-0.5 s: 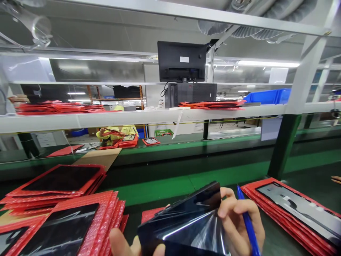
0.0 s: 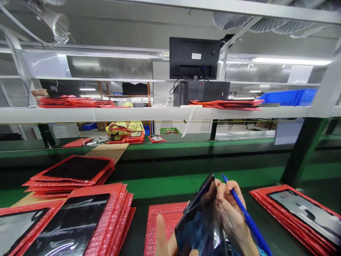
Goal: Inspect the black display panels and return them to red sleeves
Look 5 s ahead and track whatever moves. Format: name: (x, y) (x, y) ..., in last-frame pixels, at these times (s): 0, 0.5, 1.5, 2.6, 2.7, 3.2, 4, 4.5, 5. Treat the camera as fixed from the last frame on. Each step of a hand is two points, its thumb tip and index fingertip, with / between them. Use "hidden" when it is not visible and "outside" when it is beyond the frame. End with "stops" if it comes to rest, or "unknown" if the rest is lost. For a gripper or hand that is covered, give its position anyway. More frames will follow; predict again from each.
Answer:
black display panel with protective film: (200, 224) (195, 225) (188, 230) (198, 226) (198, 226) (198, 224) (199, 222) (197, 240) outside
blue pen: (246, 215) (243, 208) (244, 205) (239, 199) (240, 199) (242, 202) (241, 201) (234, 208) (243, 239)
right hand: (220, 196)/(229, 191) (214, 190)/(221, 186) (217, 191)/(223, 185) (213, 190)/(217, 182) (213, 190)/(217, 182) (212, 189)/(215, 183) (213, 190)/(217, 181) (213, 191)/(214, 184) (225, 228)/(220, 227)

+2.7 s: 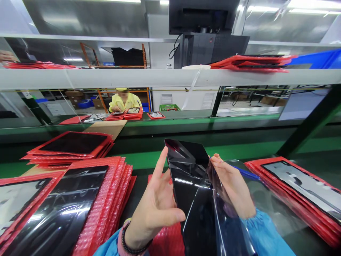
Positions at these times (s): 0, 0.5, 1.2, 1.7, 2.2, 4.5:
black display panel with protective film: (196, 199) (196, 198) (198, 197) (194, 209) (172, 217) (48, 233)
blue pen: (241, 171) (242, 173) (242, 172) (232, 178) (235, 201) (215, 242)
left hand: (188, 214)/(167, 147) (171, 201)/(174, 151) (177, 216)/(174, 155) (175, 193)/(158, 163) (157, 199)/(156, 192) (110, 224)/(112, 207)
right hand: (213, 162)/(218, 155) (212, 162)/(216, 156) (212, 162)/(218, 154) (213, 163)/(214, 157) (219, 193)/(214, 191) (198, 225)/(197, 234)

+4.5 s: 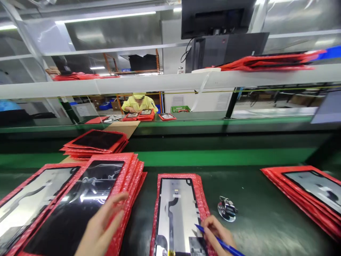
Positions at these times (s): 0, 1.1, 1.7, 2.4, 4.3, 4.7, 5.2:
black display panel with protective film: (178, 219) (180, 213) (183, 199) (182, 176) (189, 167) (193, 166) (191, 171)
blue pen: (221, 243) (220, 232) (257, 228) (259, 203) hidden (240, 192) (251, 198)
left hand: (124, 208)/(126, 195) (172, 209)/(172, 199) (166, 182)/(159, 162) (164, 168)/(153, 150) (188, 196)/(205, 189) (185, 183)/(191, 187) (158, 154)/(159, 156)
right hand: (203, 224)/(203, 233) (196, 217)/(200, 230) (224, 189)/(214, 186) (209, 173)/(206, 171) unknown

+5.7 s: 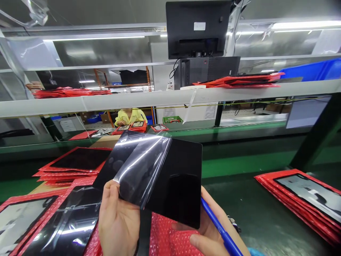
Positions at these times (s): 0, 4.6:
black display panel with protective film: (157, 178) (194, 215)
blue pen: (220, 228) (241, 193)
left hand: (115, 182)/(119, 180) (157, 213)/(152, 178)
right hand: (194, 239)/(190, 181) (212, 179)/(220, 179)

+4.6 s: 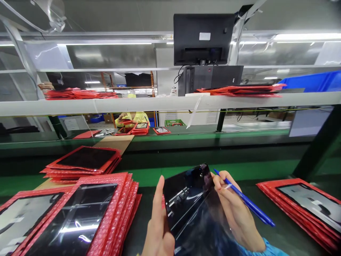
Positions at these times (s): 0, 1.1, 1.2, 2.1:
black display panel with protective film: (198, 217) (197, 222) (197, 223) (197, 232)
blue pen: (244, 198) (256, 197) (255, 197) (234, 197)
left hand: (164, 212)/(158, 179) (172, 195)/(173, 177) (173, 195)/(174, 178) (179, 198)/(160, 172)
right hand: (216, 183)/(223, 184) (228, 181)/(236, 178) (228, 182)/(235, 178) (212, 182)/(215, 177)

